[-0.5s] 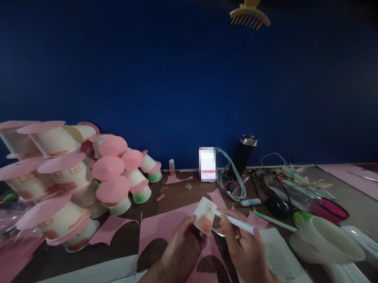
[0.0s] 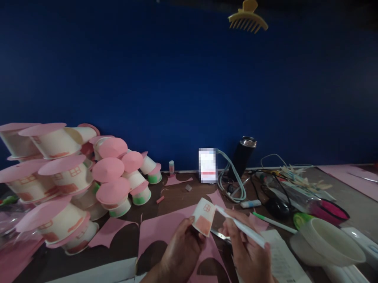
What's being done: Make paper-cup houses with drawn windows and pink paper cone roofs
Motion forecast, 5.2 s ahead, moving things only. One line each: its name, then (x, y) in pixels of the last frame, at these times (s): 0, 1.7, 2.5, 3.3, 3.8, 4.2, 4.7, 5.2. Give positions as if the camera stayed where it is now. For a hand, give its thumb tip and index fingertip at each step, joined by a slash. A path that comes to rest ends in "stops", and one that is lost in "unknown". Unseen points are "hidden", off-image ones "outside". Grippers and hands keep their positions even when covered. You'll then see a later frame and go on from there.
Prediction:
white paper cup with drawn windows: (204, 217) hidden hidden (204, 207) stops
white marker pen: (239, 225) hidden hidden hidden (226, 233) stops

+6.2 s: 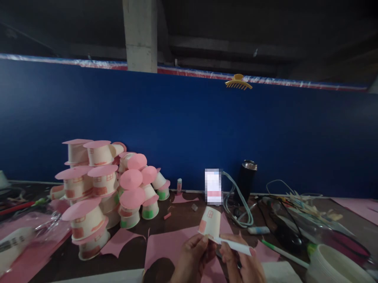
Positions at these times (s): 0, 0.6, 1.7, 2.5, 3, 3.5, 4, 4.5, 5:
white marker pen: (234, 245) (235, 245) (231, 247) (237, 243) (242, 249) (237, 245) (236, 248) (234, 247) (233, 247)

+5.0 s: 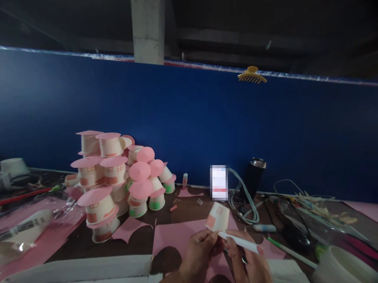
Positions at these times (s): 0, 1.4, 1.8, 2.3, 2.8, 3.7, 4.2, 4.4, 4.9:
white paper cup with drawn windows: (218, 218) (218, 218) (218, 219) (218, 219) (217, 219) (217, 218) (205, 207) (207, 208) (211, 210)
white marker pen: (240, 241) (242, 241) (242, 241) (250, 241) (245, 240) (240, 242) (235, 234) stops
left hand: (219, 232)/(224, 238) (216, 232)/(221, 235) (216, 230)/(220, 233) (214, 230)/(218, 233) (214, 230)/(218, 232) (216, 231)/(221, 235) (205, 220)/(206, 221) (207, 222)/(206, 223) (207, 222)/(207, 225)
right hand: (230, 243)/(224, 234) (230, 242)/(225, 234) (231, 242)/(225, 235) (238, 242)/(232, 234) (234, 242)/(230, 234) (231, 242)/(226, 233) (231, 235)/(228, 217) (226, 238)/(226, 218) (229, 238)/(227, 219)

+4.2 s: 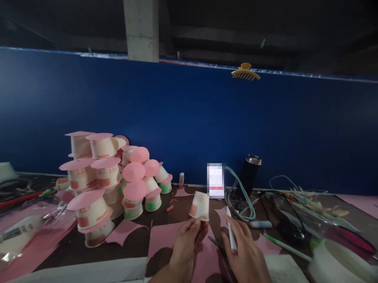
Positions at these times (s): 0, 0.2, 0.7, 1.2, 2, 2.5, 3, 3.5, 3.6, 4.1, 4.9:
white paper cup with drawn windows: (200, 206) (203, 207) (210, 207) (211, 208) (201, 204) (195, 200) (199, 206) stops
white marker pen: (231, 231) (228, 230) (230, 229) (234, 227) (230, 220) (228, 219) (228, 221) (228, 219) (228, 221) (226, 221) (220, 235)
small pink marker cap: (170, 208) (170, 208) (170, 208) (170, 208) (170, 208) (170, 208) (170, 208) (179, 209) (182, 209) (193, 210) (201, 221)
left hand: (201, 219)/(202, 220) (203, 220)/(203, 222) (203, 221)/(204, 224) (203, 221)/(203, 223) (195, 214)/(194, 216) (190, 217)/(188, 214) (188, 218)/(191, 227) (169, 207)/(170, 202) (170, 208)/(169, 207) (189, 212)/(192, 205) (194, 222)/(202, 216)
right hand: (228, 232)/(225, 215) (223, 236)/(222, 216) (226, 236)/(224, 216) (233, 236)/(229, 218) (236, 229)/(226, 211) (235, 229)/(225, 211) (233, 229)/(225, 211) (233, 228)/(229, 213) (231, 227)/(227, 215) (232, 233)/(228, 218) (222, 239)/(217, 229)

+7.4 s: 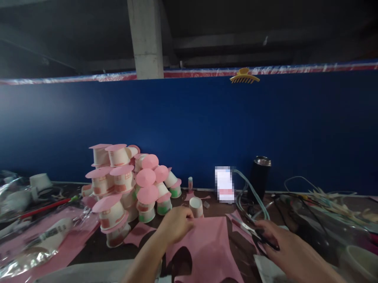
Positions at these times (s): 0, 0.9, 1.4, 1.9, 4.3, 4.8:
black-handled scissors: (255, 233) (269, 215) (273, 224) (265, 233) hidden hidden
pink paper sheet with round cutouts: (203, 245) (221, 201) (231, 220) (228, 223) (196, 194) (205, 200)
left hand: (192, 223)/(193, 227) (197, 195)/(195, 197) (206, 210)/(204, 215) (198, 202)/(197, 205) (201, 206)/(197, 214) (211, 213)/(205, 223)
right hand: (262, 234)/(255, 220) (256, 214)/(258, 207) (254, 221)/(252, 219) (250, 221)/(249, 223) unknown

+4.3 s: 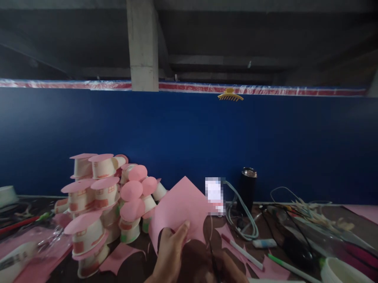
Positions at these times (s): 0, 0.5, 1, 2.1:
pink paper sheet with round cutouts: (183, 208) (191, 215) (189, 217) (187, 216)
left hand: (189, 221)/(184, 231) (198, 229)/(193, 240) (200, 231)/(195, 249) (195, 228)/(188, 238)

